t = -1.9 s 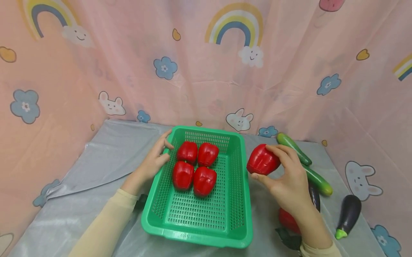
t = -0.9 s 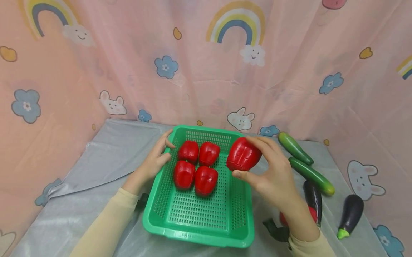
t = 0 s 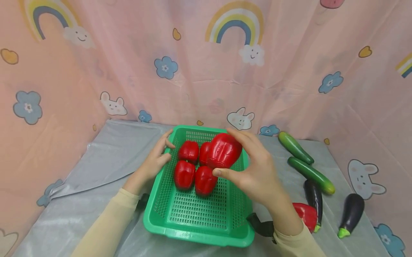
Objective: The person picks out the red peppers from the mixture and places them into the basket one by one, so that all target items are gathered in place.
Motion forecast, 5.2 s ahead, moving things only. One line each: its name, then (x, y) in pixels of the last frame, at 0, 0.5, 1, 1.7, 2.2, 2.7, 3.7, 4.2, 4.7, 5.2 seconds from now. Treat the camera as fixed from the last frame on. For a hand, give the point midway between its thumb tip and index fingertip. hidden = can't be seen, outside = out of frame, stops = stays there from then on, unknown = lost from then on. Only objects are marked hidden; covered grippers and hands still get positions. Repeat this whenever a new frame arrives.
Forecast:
red bell pepper: (224, 151) (210, 153) (203, 159) (194, 170) (189, 179) (185, 194) (183, 210) (176, 209) stops
right hand: (224, 150) (211, 153) (204, 158) (196, 167) (192, 178) (187, 190) (189, 206) (188, 206) (188, 204) (187, 199)

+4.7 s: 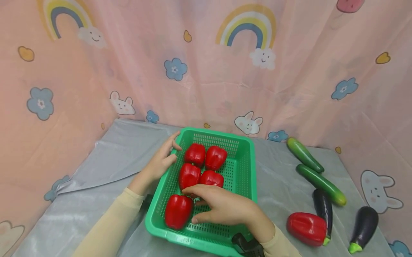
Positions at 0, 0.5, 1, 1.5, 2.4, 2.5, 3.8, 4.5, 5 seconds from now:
right hand: (192, 207) (191, 203) (198, 193) (203, 187) (240, 173) (248, 172) (315, 199) (328, 222) (317, 218)

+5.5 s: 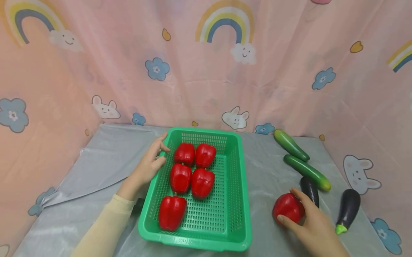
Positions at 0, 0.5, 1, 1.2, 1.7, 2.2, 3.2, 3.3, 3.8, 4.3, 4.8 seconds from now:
red bell pepper: (288, 209) (287, 209) (288, 210) (288, 211) (287, 212) (284, 214) (277, 205) (276, 203) (268, 197) (259, 190) (245, 187)
right hand: (288, 202) (286, 204) (288, 204) (288, 204) (288, 204) (287, 202) (278, 195) (278, 194) (272, 189) (264, 183) (249, 180)

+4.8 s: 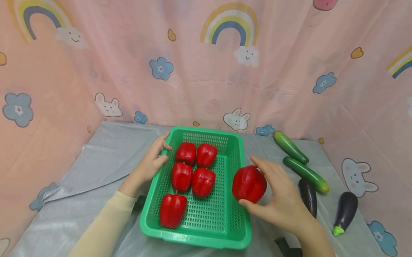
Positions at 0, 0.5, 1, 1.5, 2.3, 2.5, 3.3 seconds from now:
red bell pepper: (249, 185) (235, 189) (220, 197) (208, 203) (200, 209) stops
right hand: (250, 180) (234, 185) (218, 193) (207, 201) (201, 207) (201, 207) (200, 210)

